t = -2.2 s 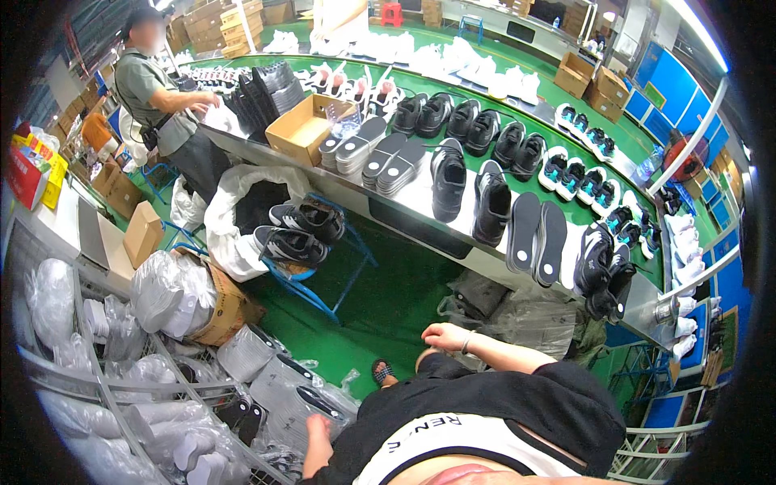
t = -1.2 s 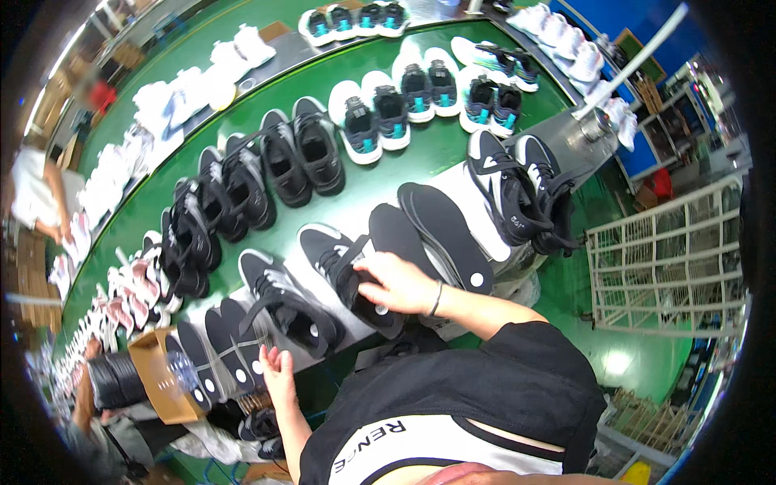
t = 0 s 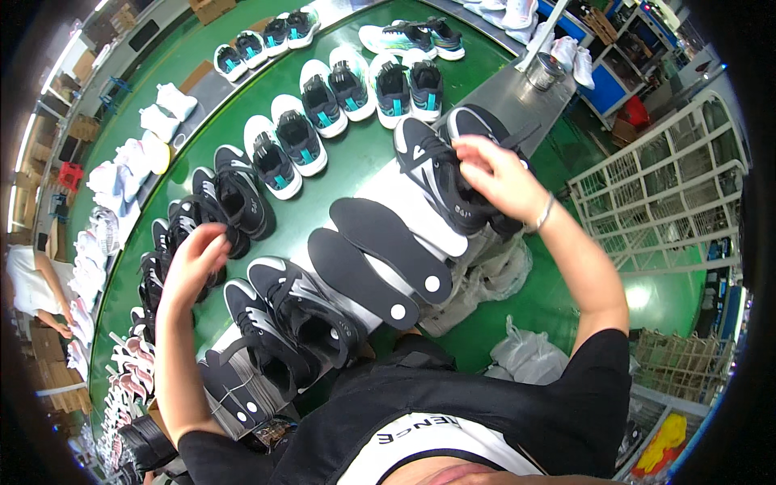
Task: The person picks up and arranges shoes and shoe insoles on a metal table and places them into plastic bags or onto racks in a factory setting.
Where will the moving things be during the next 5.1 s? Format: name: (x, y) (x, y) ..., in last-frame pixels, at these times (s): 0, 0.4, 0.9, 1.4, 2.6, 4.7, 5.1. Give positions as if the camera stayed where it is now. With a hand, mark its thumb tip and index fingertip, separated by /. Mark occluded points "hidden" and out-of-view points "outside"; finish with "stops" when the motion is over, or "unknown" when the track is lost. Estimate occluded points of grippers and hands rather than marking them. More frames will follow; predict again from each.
pair of teal, white and black sneakers: (412, 40) (412, 40) (405, 37) (424, 34) (435, 43) stops
pair of teal, white and black sneakers: (407, 87) (407, 87) (407, 87) (407, 87) (393, 69) (378, 70) (378, 70)
pair of teal, white and black sneakers: (337, 91) (337, 91) (336, 83) (334, 89) (330, 92) (323, 111) (323, 111)
left hand: (223, 240)/(225, 233) (314, 165)/(303, 135) (355, 120)/(342, 107) (359, 125)/(345, 115) (356, 122)/(343, 117) (572, 360)/(570, 341) (576, 327)/(571, 310)
right hand: (465, 170)/(457, 147) (445, 81)/(438, 70) (435, 49)/(429, 36) (438, 48)/(445, 37) (396, 71)/(394, 56) (578, 357)/(575, 352) (579, 340)/(577, 335)

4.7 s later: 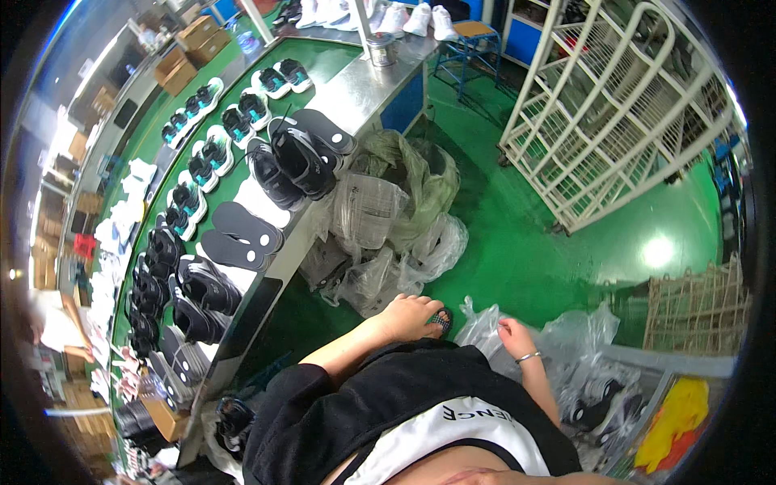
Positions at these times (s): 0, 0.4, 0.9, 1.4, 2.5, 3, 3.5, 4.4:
pair of white and pink sneakers: (430, 22) (430, 22) (430, 22) (430, 22) (430, 22) (431, 32) outside (308, 75)
left hand: (438, 329)/(438, 307) (447, 290)/(441, 271) (440, 219)/(429, 208) (483, 129)/(469, 127) (369, 98)/(358, 110) (368, 109)/(359, 121) (371, 112)/(363, 123) (377, 107)/(368, 118)
right hand: (497, 330)/(499, 325) (499, 309)/(499, 304) (515, 242)/(514, 240) (533, 119)/(530, 117) (456, 10)/(452, 7) (433, 23)/(431, 23) outside (315, 64)/(316, 65)

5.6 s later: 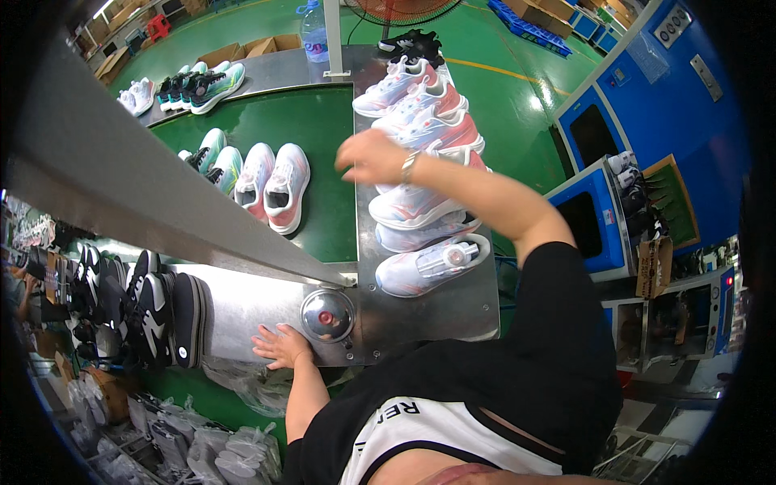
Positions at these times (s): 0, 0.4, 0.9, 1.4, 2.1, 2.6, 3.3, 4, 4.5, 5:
left hand: (279, 328)/(259, 329) (284, 323)/(263, 324) (286, 322)/(266, 323) (288, 324)/(266, 324) (288, 321)/(267, 322) (289, 317)/(270, 319) (289, 310)/(271, 311) stops
right hand: (348, 179)/(344, 170) (475, 167)/(465, 142) (481, 178)/(473, 155) (485, 177)/(475, 156) (475, 170)/(472, 147) (470, 181)/(461, 154) (474, 250)/(472, 243) (470, 246)/(468, 241) (461, 254)/(458, 248) (451, 274)/(449, 268)

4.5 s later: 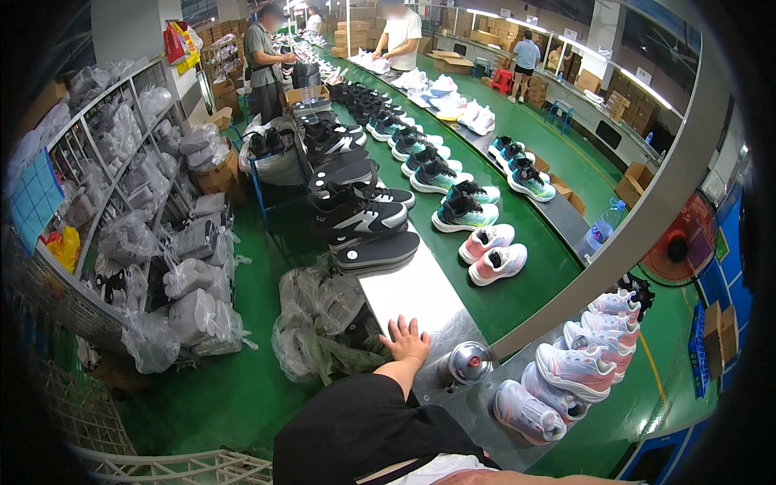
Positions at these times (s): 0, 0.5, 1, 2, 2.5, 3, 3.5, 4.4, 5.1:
pair of white and pink sneakers: (580, 364) (580, 364) (580, 364) (580, 364) (580, 364) (577, 366) (562, 295) (507, 284) (506, 273)
right hand: (533, 429)/(535, 425) (513, 434)/(515, 430) (471, 458)/(475, 455) (467, 463)/(472, 458) (595, 410)/(601, 403) (598, 392)/(606, 375) (588, 321)/(598, 316) (490, 303)/(513, 282) (500, 299)/(507, 279)

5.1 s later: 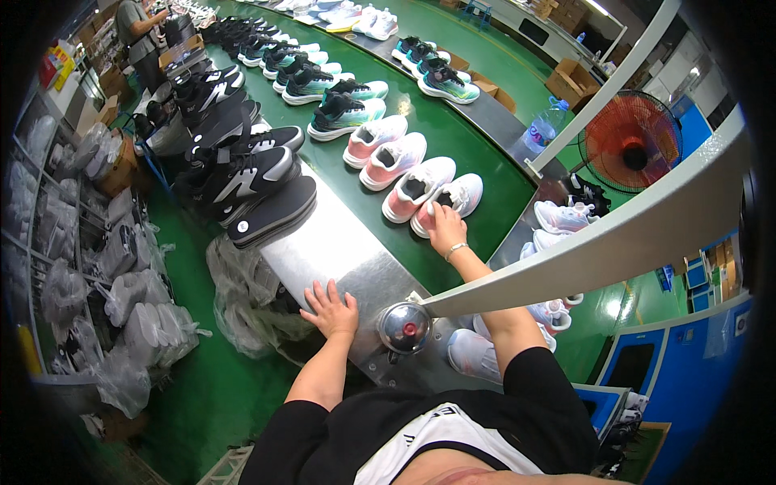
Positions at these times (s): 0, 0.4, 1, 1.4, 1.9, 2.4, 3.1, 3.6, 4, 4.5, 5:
pair of white and pink sneakers: (433, 196) (409, 181) stops
left hand: (347, 297)/(330, 283) (350, 294)/(333, 280) (359, 294)/(339, 276) (326, 335)/(324, 312) (242, 409)/(241, 412) (273, 344)/(272, 342) (182, 174)/(192, 178) (212, 148)/(200, 159) (200, 144)/(195, 148) (197, 124)/(190, 114) (315, 292)/(312, 263)
right hand: (431, 232)/(435, 207) (467, 332)/(468, 319) (437, 400)/(435, 391) (403, 358)/(427, 348) (409, 347)/(413, 342) (386, 373)/(396, 366) (357, 332)/(363, 324) (357, 341)/(367, 333) (352, 339)/(361, 331) (349, 340)/(358, 329) (344, 329)/(358, 319)

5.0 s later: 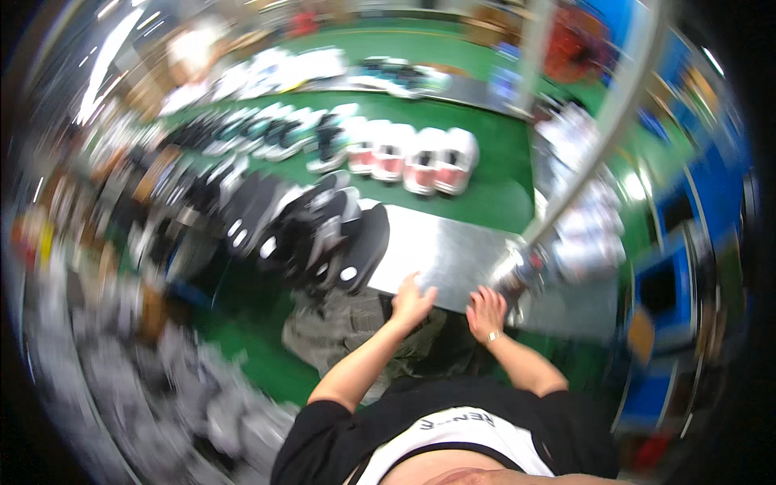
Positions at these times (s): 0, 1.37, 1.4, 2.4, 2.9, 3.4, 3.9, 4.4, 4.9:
pair of white and pink sneakers: (587, 240) (587, 240) (587, 240) (587, 240) (587, 240) (576, 248) (578, 247) (528, 162) (474, 172)
left hand: (436, 290)/(416, 271) (458, 283)/(413, 262) (457, 283)/(413, 261) (457, 282)/(414, 260) (447, 287)/(403, 268) (444, 287)/(397, 264) (451, 287)/(401, 265) (453, 288)/(403, 266) unknown
right hand: (469, 310)/(474, 294) (501, 333)/(496, 329) (501, 333)/(496, 330) (512, 335)/(506, 331) (579, 303)/(575, 312) (606, 243)/(599, 235) (607, 247)/(602, 246) (554, 180)/(550, 177) (474, 174)/(476, 175)

